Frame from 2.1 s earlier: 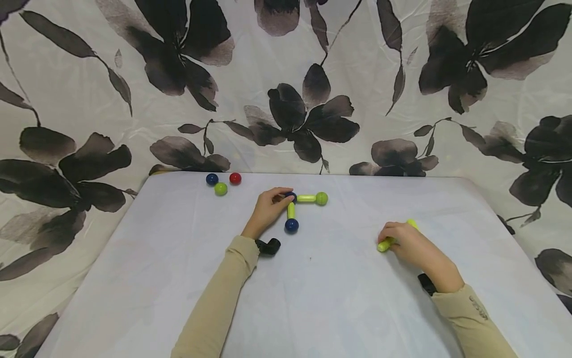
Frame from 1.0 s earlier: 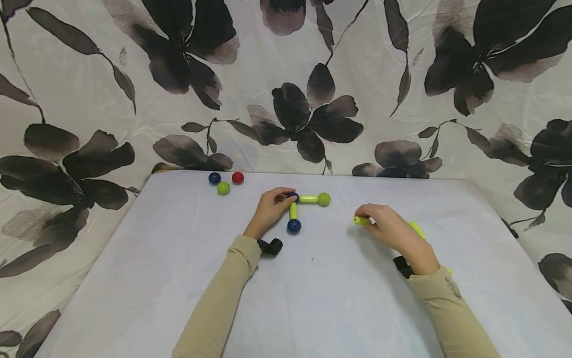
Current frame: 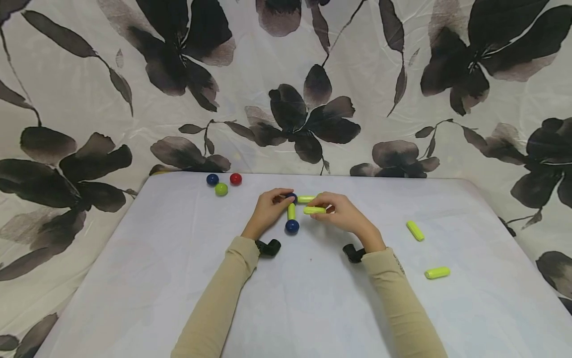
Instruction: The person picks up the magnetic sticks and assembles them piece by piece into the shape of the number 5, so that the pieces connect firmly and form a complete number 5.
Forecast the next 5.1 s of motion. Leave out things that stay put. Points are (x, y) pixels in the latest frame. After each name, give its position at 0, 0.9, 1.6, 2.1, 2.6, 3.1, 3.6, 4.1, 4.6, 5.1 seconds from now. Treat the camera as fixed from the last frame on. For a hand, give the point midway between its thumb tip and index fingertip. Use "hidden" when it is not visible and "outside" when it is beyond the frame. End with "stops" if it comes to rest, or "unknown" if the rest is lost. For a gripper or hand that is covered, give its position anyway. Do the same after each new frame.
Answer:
yellow-green magnetic stick: (315, 211) (310, 226) stops
left hand: (286, 194) (285, 194) (285, 194) (285, 194) (284, 193) (289, 222) (291, 226) (291, 226) (291, 227) (286, 227)
right hand: (302, 211) (297, 227) (297, 225) (297, 226) (297, 226) (298, 226) (298, 226) (287, 199) (246, 169) (229, 184)

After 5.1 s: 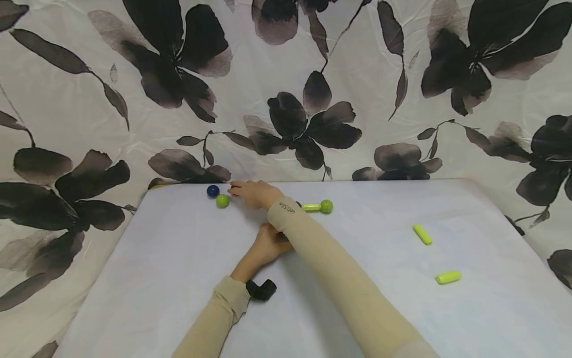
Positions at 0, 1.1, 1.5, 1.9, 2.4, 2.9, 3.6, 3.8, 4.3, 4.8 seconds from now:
red magnetic ball: hidden (288, 173) (321, 184) (335, 212) (333, 231) stops
right hand: (230, 194) (274, 176) (307, 186) (324, 214) (322, 232) stops

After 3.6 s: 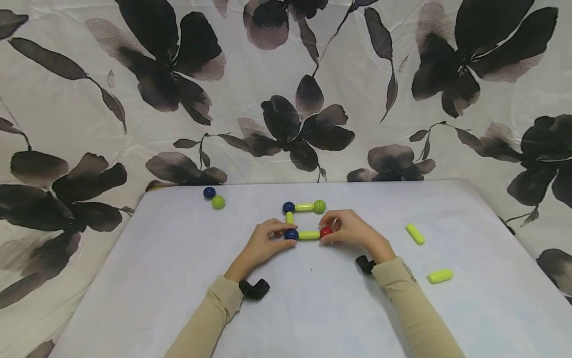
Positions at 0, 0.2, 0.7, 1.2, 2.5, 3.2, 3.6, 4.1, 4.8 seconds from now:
yellow-green magnetic stick: (415, 234) (415, 234) (415, 234) (415, 234) (415, 234) (414, 233) (403, 218) (375, 199) (332, 223)

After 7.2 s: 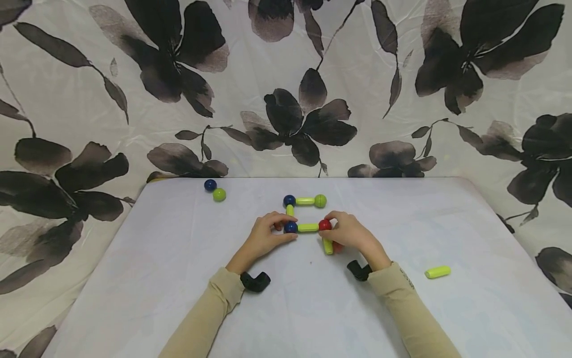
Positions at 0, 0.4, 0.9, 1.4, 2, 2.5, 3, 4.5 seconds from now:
green magnetic ball: (219, 195) (219, 195) (219, 195) (219, 195) (219, 195) (219, 195) (221, 197) (308, 271)
left hand: (289, 228) (289, 228) (289, 228) (289, 228) (278, 219) (228, 190) (219, 196) (307, 273)

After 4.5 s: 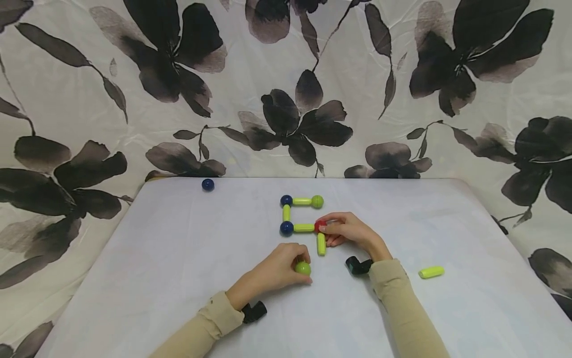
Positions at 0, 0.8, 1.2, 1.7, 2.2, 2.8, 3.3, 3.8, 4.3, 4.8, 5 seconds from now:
green magnetic ball: (303, 270) (313, 267) (321, 265) (323, 260) stops
left hand: (302, 272) (310, 269) (316, 264) (317, 261) (320, 259) (281, 221) (283, 227) stops

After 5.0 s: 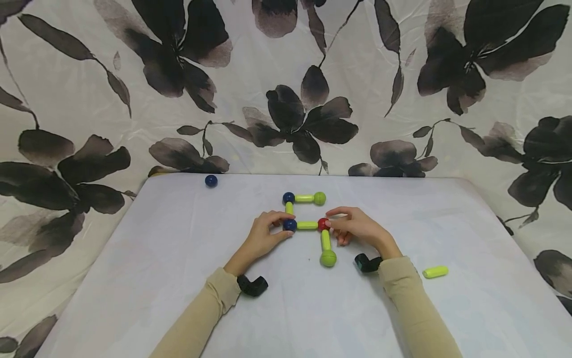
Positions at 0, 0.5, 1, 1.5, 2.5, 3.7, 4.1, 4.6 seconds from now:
yellow-green magnetic stick: (436, 271) (436, 271) (436, 271) (435, 270) (396, 230) (308, 249) (309, 256) (309, 257)
right hand: (318, 219) (370, 212) (417, 263) (418, 271) (380, 232) (300, 251) (302, 258) (304, 258)

